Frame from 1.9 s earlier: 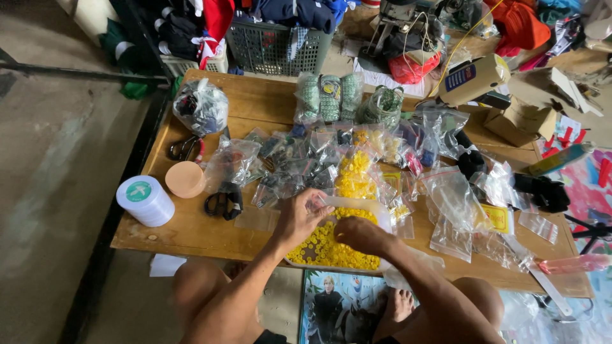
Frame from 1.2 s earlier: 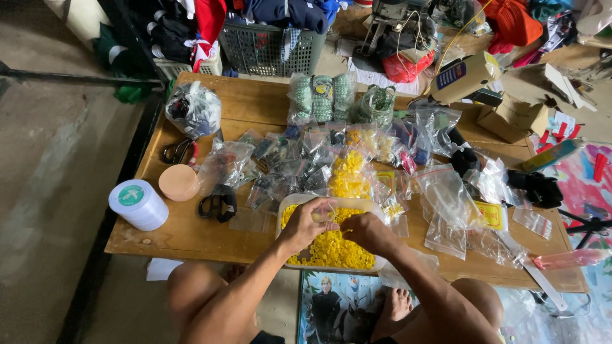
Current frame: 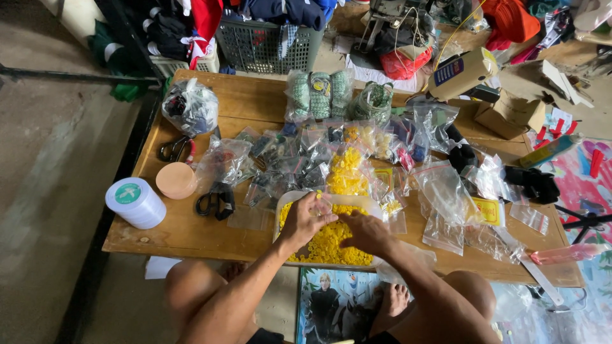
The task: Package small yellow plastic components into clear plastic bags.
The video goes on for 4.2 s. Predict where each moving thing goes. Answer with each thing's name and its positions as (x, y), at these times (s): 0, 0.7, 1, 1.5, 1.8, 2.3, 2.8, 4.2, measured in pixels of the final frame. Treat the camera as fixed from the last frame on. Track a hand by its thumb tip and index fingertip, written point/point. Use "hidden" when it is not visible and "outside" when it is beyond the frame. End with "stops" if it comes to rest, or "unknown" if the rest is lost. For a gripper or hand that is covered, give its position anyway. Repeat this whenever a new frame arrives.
small clear zip bag: (320, 207) (332, 219) (332, 220) (328, 214) (318, 205) (322, 209) (331, 220) (333, 220)
left hand: (340, 215)/(333, 201) (346, 236)/(341, 217) (348, 237)/(340, 225) (341, 228)/(337, 215) (333, 213)/(326, 201) (337, 218)/(331, 204) (345, 230)/(343, 215) (345, 233)/(342, 214)
right hand: (339, 246)/(338, 220) (346, 220)/(343, 211) (341, 218)/(338, 214) (345, 211)/(342, 212) (327, 244)/(329, 223) (335, 227)/(334, 224) (338, 214)/(335, 211) (345, 222)/(341, 217)

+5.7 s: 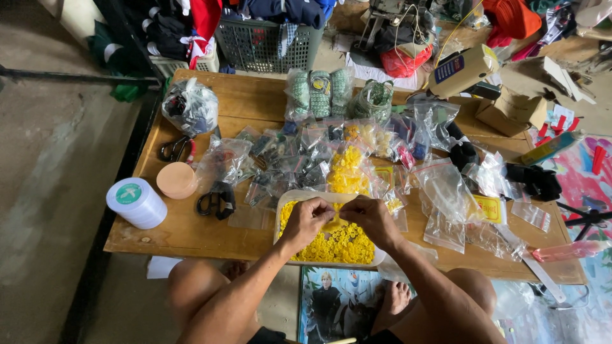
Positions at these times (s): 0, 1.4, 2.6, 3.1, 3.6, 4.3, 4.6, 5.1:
small clear zip bag: (334, 218) (336, 227) (332, 219) (331, 210) (355, 187) (356, 180) stops
left hand: (333, 213)/(335, 215) (333, 221)/(333, 224) (325, 206)/(326, 213) (333, 205)/(328, 200) (321, 205)/(319, 196) (328, 208)/(332, 217) (332, 209)/(331, 225) (334, 213)/(335, 227)
right hand: (342, 216)/(341, 213) (339, 223)/(338, 221) (338, 215)/(348, 220) (336, 216)/(341, 217) (356, 190)/(357, 191) (358, 195)/(356, 191) (342, 227)/(342, 228) (403, 212)/(404, 209)

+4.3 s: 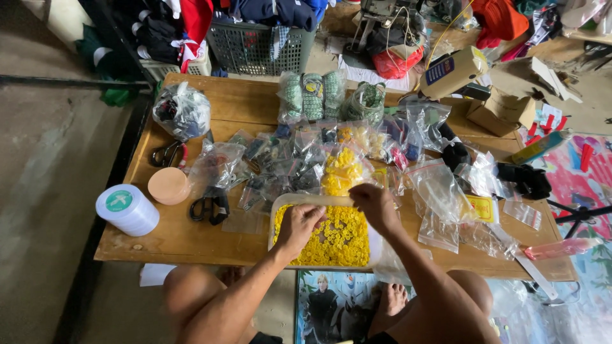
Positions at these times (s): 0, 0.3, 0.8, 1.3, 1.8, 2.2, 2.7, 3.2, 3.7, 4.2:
small clear zip bag: hidden hidden hidden hidden (390, 219) (388, 219) (394, 215) (399, 206) (339, 220) (329, 235)
left hand: (323, 210)/(327, 218) (327, 210)/(327, 226) (329, 214)/(330, 229) (331, 215)/(331, 229) (331, 217)/(330, 232) (331, 218)/(331, 232) (331, 219)/(330, 233) (330, 219)/(331, 231) (327, 212)/(332, 216) (326, 218)/(331, 219)
right hand: (353, 196)/(350, 192) (337, 228)/(337, 229) (398, 212)/(398, 208) (391, 219)/(397, 203) (384, 226)/(387, 200) (391, 207)/(390, 200) (397, 208)/(394, 201) (401, 202)/(400, 194) (350, 217)/(347, 218) (337, 221)/(334, 223)

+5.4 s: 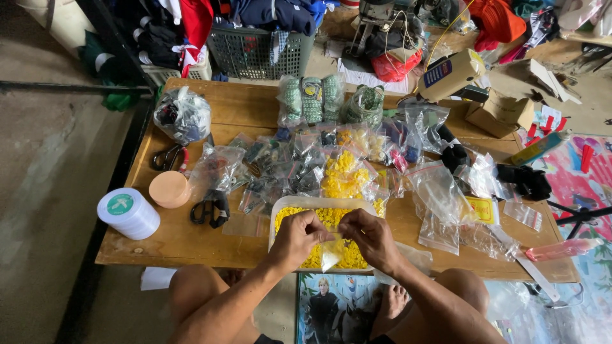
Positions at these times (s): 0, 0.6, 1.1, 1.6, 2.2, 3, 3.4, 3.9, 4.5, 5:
small clear zip bag: (331, 251) (328, 246) (328, 249) (326, 226) (322, 234) (315, 233) (315, 231) (315, 227) (311, 218) (308, 221)
left hand: (337, 232)/(325, 238) (334, 230)/(325, 236) (332, 232)/(320, 236) (339, 232)/(336, 216) (322, 228)/(335, 215) (333, 241)/(330, 221) (328, 234)/(326, 230) (331, 233)/(324, 228) (319, 222)/(312, 216) (318, 223)/(312, 211)
right hand: (343, 227)/(340, 228) (340, 225)/(336, 224) (338, 230)/(337, 229) (333, 221)/(332, 220) (326, 226)/(319, 224) (320, 228)/(314, 229) (320, 227)/(316, 230) (320, 223)/(316, 229) (334, 224)/(334, 212) (317, 242)/(321, 233)

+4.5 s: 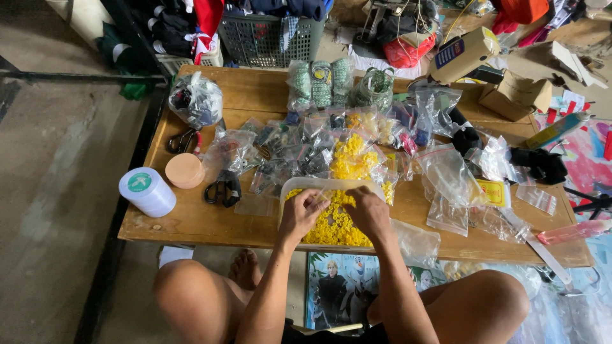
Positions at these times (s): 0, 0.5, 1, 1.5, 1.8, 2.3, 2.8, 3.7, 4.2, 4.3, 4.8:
left hand: (330, 203)/(324, 198) (329, 203)/(323, 193) (328, 208)/(322, 193) (334, 208)/(326, 196) (336, 214)/(329, 198) (333, 209)/(325, 195) stops
right hand: (345, 206)/(345, 195) (328, 225)/(332, 216) (338, 222)/(339, 221) (326, 204)/(334, 197) (323, 208)/(324, 206) (344, 218)/(350, 203) (341, 226)/(333, 224) (346, 199)/(346, 193) (325, 226)/(330, 224) (328, 217)/(335, 220) (334, 224)/(337, 227)

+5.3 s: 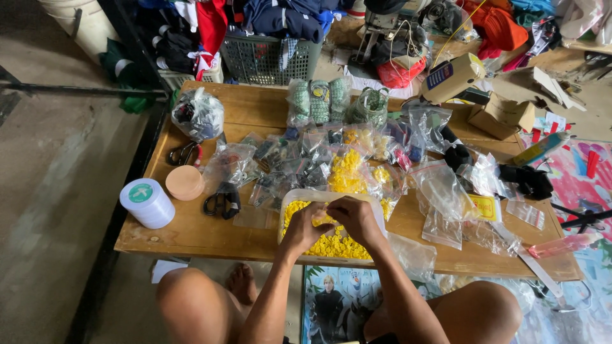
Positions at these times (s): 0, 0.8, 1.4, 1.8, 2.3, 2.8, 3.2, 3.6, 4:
small clear zip bag: (323, 217) (317, 211) (310, 206) (322, 214) (324, 216) (302, 202) (314, 208) (327, 217) (325, 217)
left hand: (336, 227)/(328, 208) (329, 217)/(318, 202) (323, 208)/(312, 196) (332, 223)/(324, 205) (335, 226)/(329, 206) (313, 200)/(301, 190) (323, 210)/(316, 200) (337, 225)/(331, 210) (336, 224)/(332, 209)
right hand: (329, 212)/(326, 207) (335, 211)/(335, 207) (314, 245)/(317, 243) (339, 207)/(337, 205) (333, 209)/(330, 202) (318, 255)/(310, 235) (327, 242)/(326, 244) (342, 217)/(342, 209) (332, 215)/(330, 209)

